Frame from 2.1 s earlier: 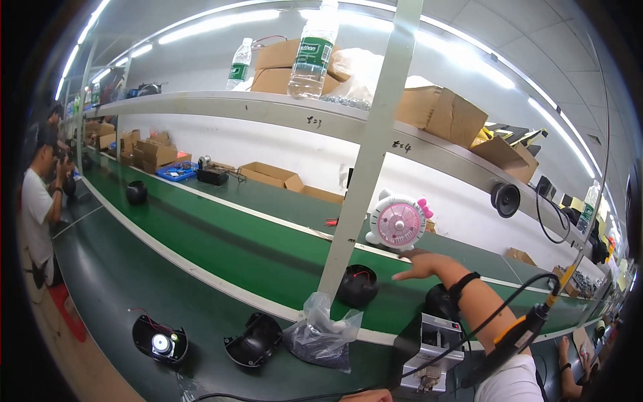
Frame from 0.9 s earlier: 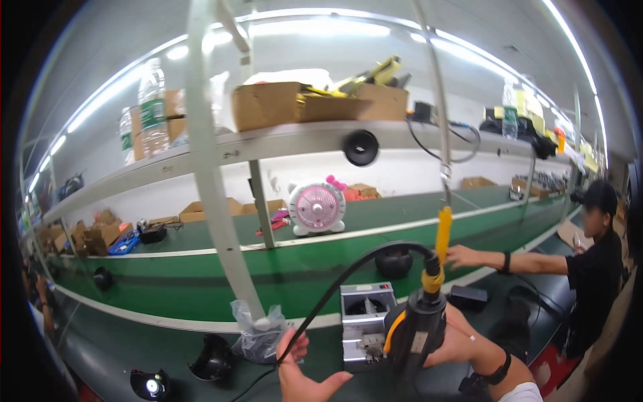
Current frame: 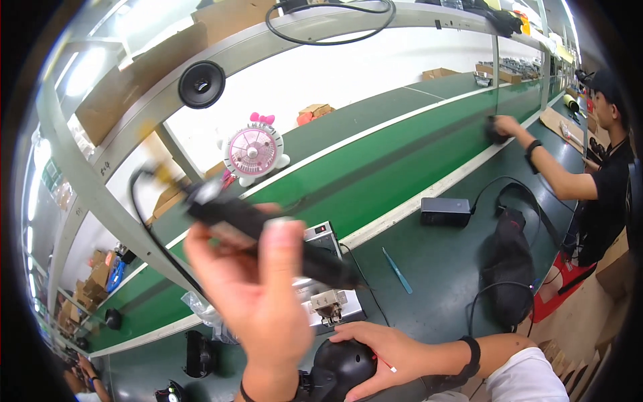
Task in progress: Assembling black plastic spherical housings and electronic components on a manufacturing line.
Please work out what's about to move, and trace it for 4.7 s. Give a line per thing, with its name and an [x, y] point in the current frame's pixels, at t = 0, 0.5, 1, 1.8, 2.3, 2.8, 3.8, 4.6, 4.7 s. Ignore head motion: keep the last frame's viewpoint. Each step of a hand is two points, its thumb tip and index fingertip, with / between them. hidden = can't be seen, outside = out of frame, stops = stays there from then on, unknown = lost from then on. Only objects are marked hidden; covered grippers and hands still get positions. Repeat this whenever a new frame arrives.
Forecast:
black spherical housing: [344, 369] [348, 372] [348, 372] [345, 377] [343, 375] [349, 356] [347, 375] stops
black and orange electric screwdriver: [263, 234] [223, 291] [258, 277] [257, 290] [244, 387] [303, 374] [260, 269] [222, 327] [229, 330]
left hand: [276, 230]/[233, 204] [201, 277]/[231, 255] [227, 288]/[280, 259] [211, 305]/[285, 269] outside/[319, 358] outside/[336, 348] [231, 261]/[279, 249] [169, 348]/[249, 307] [184, 356]/[261, 311]
right hand: [353, 399]/[338, 336] outside/[342, 351] outside/[342, 346] outside/[335, 348] outside/[334, 345] [337, 391]/[347, 330] [349, 399]/[342, 356] [354, 399]/[343, 344] [354, 398]/[342, 344]

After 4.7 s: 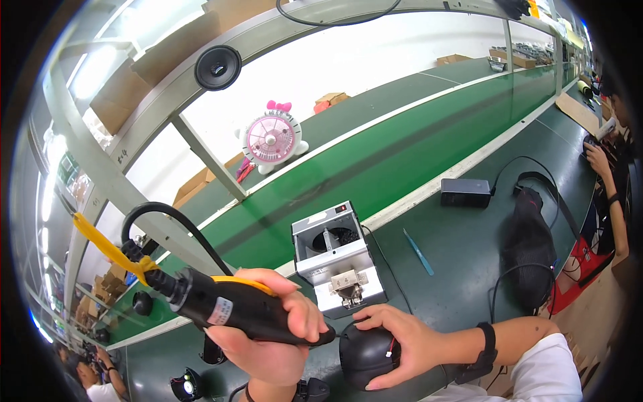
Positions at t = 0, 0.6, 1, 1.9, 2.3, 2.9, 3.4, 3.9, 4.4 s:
black spherical housing: [369, 355] [362, 348] [370, 359] [367, 365] [371, 367] [377, 366] [376, 376] [368, 365] [375, 361]
black and orange electric screwdriver: [246, 310] [288, 307] [257, 264] [238, 308] [277, 324] [317, 313] [317, 366] [289, 247] [218, 288]
left hand: [195, 332]/[280, 287] [285, 331]/[305, 288] [222, 264]/[281, 236] [170, 288]/[268, 269] [204, 317]/[314, 298] [246, 319]/[336, 308] [232, 393]/[352, 383] [245, 236]/[301, 228] [161, 286]/[250, 260]
right hand: [372, 385]/[363, 326] [358, 372]/[359, 313] [377, 390]/[360, 332] [389, 397]/[349, 332] [386, 397]/[348, 332] [381, 394]/[352, 330] outside/[352, 349] [390, 400]/[355, 340] [402, 392]/[361, 331]

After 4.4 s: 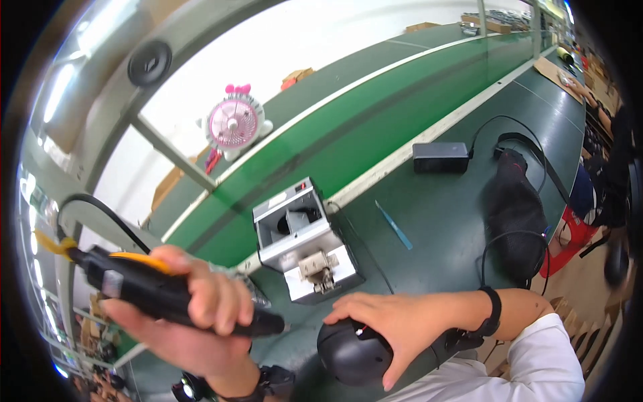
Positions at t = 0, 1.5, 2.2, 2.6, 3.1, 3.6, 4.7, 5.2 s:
black spherical housing: [354, 351] hidden [357, 175] [340, 164] [320, 152] [320, 152] hidden hidden
black and orange electric screwdriver: [171, 293] outside [175, 298] stops
black fabric pouch with strap: [515, 218] [515, 218] [515, 218] [515, 218] [515, 218] [515, 218] [538, 229] [523, 256]
left hand: [114, 300]/[190, 261] outside/[324, 395] [323, 334]/[314, 327] [339, 325]/[333, 323] outside outside [308, 397]/outside [313, 396]/outside
right hand: [389, 379]/[336, 319] [406, 381]/[338, 338] [391, 212]/[349, 135] [345, 158]/[326, 123] [400, 127]/[415, 115] [498, 179]/[526, 177] [546, 216]/[530, 198] [534, 232]/[522, 227]

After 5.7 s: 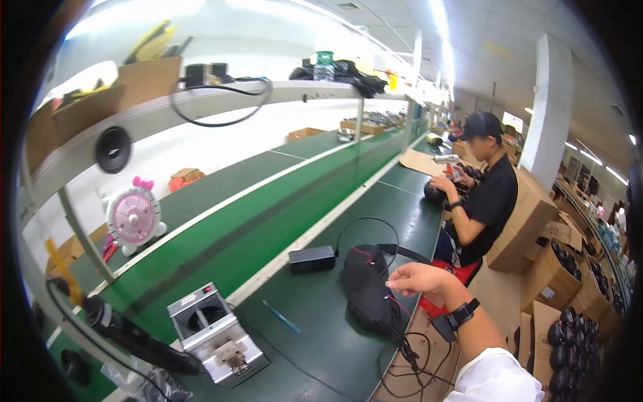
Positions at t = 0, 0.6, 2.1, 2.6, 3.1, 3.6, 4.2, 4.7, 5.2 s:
black fabric pouch with strap: [372, 291] [372, 291] [372, 291] [360, 307] [347, 326] [329, 351] [328, 362] [331, 362] [328, 353]
black power adapter with cable: [311, 259] [330, 254] [325, 274] [308, 268] [316, 285] [287, 315] hidden hidden [315, 323]
left hand: outside [332, 270]/[323, 245] [335, 280]/[307, 276] [306, 258]/[279, 254] [322, 285]/[297, 276] [300, 318]/[288, 337] [304, 341]/[299, 341] [289, 326]/[288, 320] [286, 325]/[287, 324]
right hand: [389, 286]/[394, 288] [368, 285]/[373, 282] [359, 279]/[366, 273] [338, 314]/[348, 304] [347, 343]/[349, 329] [326, 344]/[328, 323] [319, 329]/[313, 323] [319, 333]/[308, 314] [313, 337]/[309, 311]

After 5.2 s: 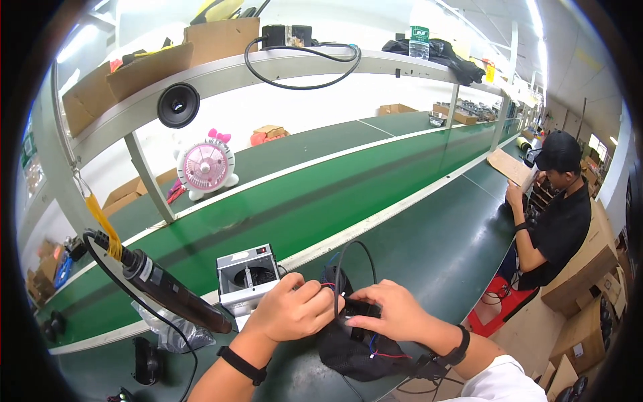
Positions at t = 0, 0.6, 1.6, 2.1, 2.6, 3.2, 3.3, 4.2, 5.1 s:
black fabric pouch with strap: [360, 342] [362, 343] [376, 322] [416, 346] outside hidden hidden hidden outside
black half shell with speaker and wires: [121, 397] [121, 397] outside [152, 364] outside hidden hidden hidden hidden
empty black half shell: [148, 361] [148, 361] [148, 361] [145, 343] outside hidden hidden hidden hidden
left hand: [330, 303]/[331, 303] [338, 285]/[335, 279] outside/[135, 397] [159, 369]/[168, 364] outside unknown
right hand: [352, 321]/[358, 294] [370, 310]/[381, 289] [392, 304]/[404, 291] [421, 343]/[438, 335] [365, 378]/[369, 362] unknown

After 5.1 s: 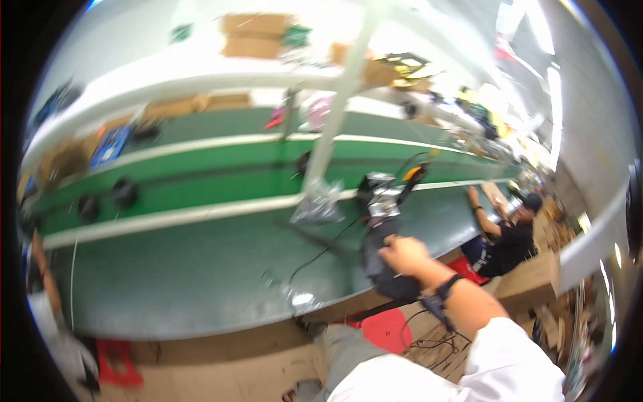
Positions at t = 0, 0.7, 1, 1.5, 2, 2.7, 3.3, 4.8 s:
black fabric pouch with strap: [388, 261] [356, 233] [356, 233] [356, 233] [356, 233] [356, 233] [356, 233] [352, 246]
black half shell with speaker and wires: hidden hidden [257, 261] [257, 261] [257, 261] [257, 261] [257, 261] [237, 292]
smartphone in blue patterned case: hidden hidden hidden hidden hidden hidden [364, 329] [305, 272]
left hand: outside [259, 299]/[228, 277] [256, 334]/[226, 329] [320, 400]/outside [321, 388]/[320, 394] [320, 399]/outside [353, 319]/[359, 333] [232, 284]/[218, 280]
right hand: [384, 252]/[390, 247] [405, 263]/[403, 269] [366, 279]/[367, 285] [331, 311]/[334, 314] [324, 314]/[326, 315] [391, 339]/[393, 336] [396, 326]/[392, 326] [347, 260]/[362, 265]

